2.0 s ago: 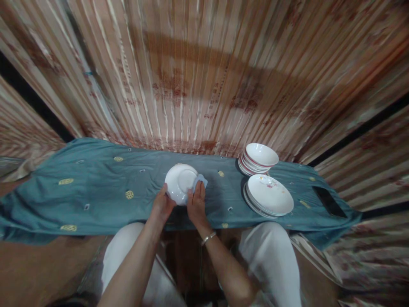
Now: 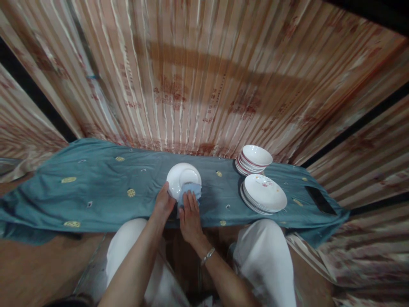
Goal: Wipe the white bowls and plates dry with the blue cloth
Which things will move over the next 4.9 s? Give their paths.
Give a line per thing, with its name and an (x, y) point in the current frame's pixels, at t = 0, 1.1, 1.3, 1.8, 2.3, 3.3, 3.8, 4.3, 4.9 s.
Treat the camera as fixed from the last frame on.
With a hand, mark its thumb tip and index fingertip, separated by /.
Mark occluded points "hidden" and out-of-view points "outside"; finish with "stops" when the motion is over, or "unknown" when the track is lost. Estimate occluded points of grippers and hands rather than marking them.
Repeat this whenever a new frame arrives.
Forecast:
plain white shallow dish: (183, 183) (185, 184) (185, 183) (183, 183) (182, 180) (184, 179) (192, 176) (188, 181) (189, 180)
light blue cloth: (190, 192) (182, 170) (188, 169) (195, 179) (194, 187) (185, 192) (184, 177) (192, 167) (198, 177)
left hand: (169, 181)/(175, 176) (173, 180)/(175, 176) (172, 180)/(175, 178) (169, 182)/(173, 177) (168, 179)/(174, 175) (172, 178)/(175, 177) (171, 174)/(179, 177) (177, 176)/(181, 176) (176, 177)/(180, 178)
right hand: (181, 209)/(183, 193) (183, 167)/(178, 161) (192, 166)/(187, 160) (199, 177)/(198, 171) (194, 187)/(199, 181) (182, 213)/(177, 198) (179, 195)/(173, 183) (186, 178)/(185, 165) (202, 177)/(205, 168)

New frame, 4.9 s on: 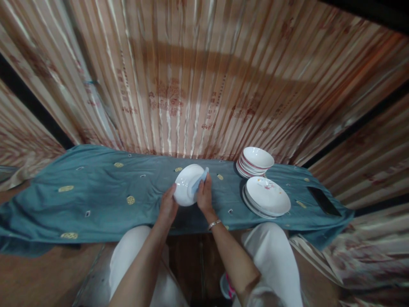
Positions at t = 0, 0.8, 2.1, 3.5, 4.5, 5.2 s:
light blue cloth: (199, 182) (191, 194) (190, 197) (201, 176) (205, 183) (196, 196)
right hand: (203, 181)/(206, 172) (183, 207)/(189, 192) (183, 212)/(188, 195) (205, 175)/(205, 165) (209, 178)/(206, 175) (192, 201)/(200, 190)

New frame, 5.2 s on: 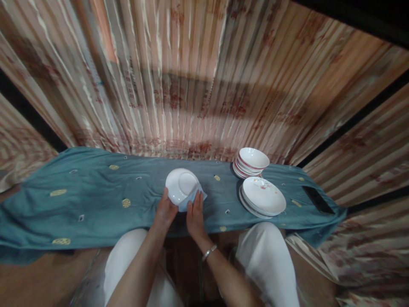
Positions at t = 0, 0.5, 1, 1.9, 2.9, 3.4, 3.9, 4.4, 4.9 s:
plain white shallow dish: (183, 188) (183, 188) (192, 185) (189, 187) (185, 187) (187, 188) stops
light blue cloth: (193, 198) (183, 194) (185, 180) (198, 182) (191, 192) (195, 181) (194, 194) (187, 194) (191, 175)
left hand: (168, 186)/(176, 182) (170, 186)/(177, 186) (172, 184)/(179, 184) (176, 184)/(182, 185) (171, 185)/(179, 184) (173, 186)/(180, 185) (172, 187)/(180, 185) (173, 186)/(179, 189) (181, 186)/(185, 189)
right hand: (189, 203)/(197, 192) (180, 214)/(175, 199) (179, 194)/(175, 181) (201, 181)/(203, 171) (185, 206)/(186, 190) (190, 191)/(192, 178) (193, 199)/(197, 187) (181, 210)/(181, 194) (190, 180)/(188, 169)

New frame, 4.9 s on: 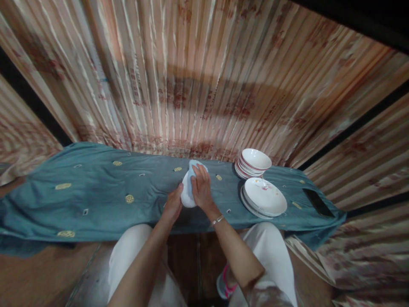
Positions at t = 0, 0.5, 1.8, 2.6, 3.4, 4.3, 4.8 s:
plain white shallow dish: (192, 186) (192, 186) (192, 187) (208, 185) (203, 189) (203, 195) hidden
light blue cloth: (195, 173) (201, 178) (197, 199) (218, 202) hidden (201, 210) (190, 186)
left hand: (184, 184)/(188, 187) (181, 181)/(186, 185) (184, 182)/(188, 183) (196, 185)/(194, 181) (195, 191)/(194, 191) (187, 188)/(190, 186) unknown
right hand: (194, 178)/(192, 167) (204, 176)/(202, 171) (195, 208)/(202, 191) (221, 195)/(218, 197) unknown

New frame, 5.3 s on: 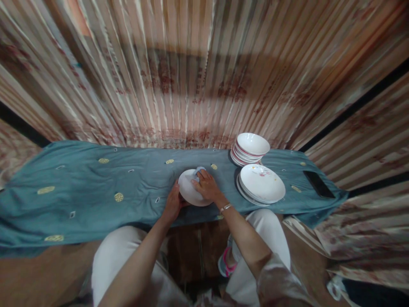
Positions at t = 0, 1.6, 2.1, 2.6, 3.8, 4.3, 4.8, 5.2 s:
plain white shallow dish: hidden hidden (196, 189) (197, 189) (198, 189) (194, 185) (188, 177) (196, 176)
light blue cloth: (198, 175) (189, 186) (204, 195) (186, 203) hidden (208, 184) (200, 197) (207, 193)
right hand: (193, 181)/(195, 174) (186, 191)/(183, 183) (202, 199)/(198, 192) (188, 211)/(179, 198) unknown

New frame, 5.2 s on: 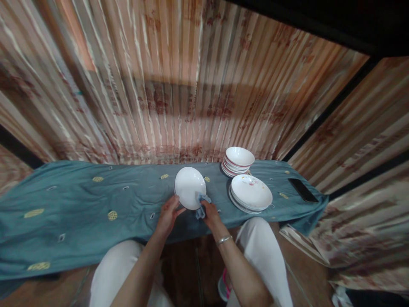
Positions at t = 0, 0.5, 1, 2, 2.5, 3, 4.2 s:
plain white shallow dish: (190, 188) (191, 191) (187, 185) (193, 190) (191, 186) (205, 188) (254, 188)
light blue cloth: (202, 205) (209, 193) (198, 203) (211, 195) (196, 211) (226, 220) (278, 204)
left hand: (180, 195)/(181, 195) (182, 198)/(180, 199) (181, 197)/(180, 194) (182, 201)/(180, 199) (184, 198)/(182, 195) (194, 200)/(192, 199) (247, 194)/(245, 201)
right hand: (199, 199)/(200, 201) (206, 190)/(206, 191) (195, 197)/(194, 199) (209, 192)/(208, 194) (194, 203)/(192, 207) (225, 215)/(224, 209) (276, 196)/(270, 199)

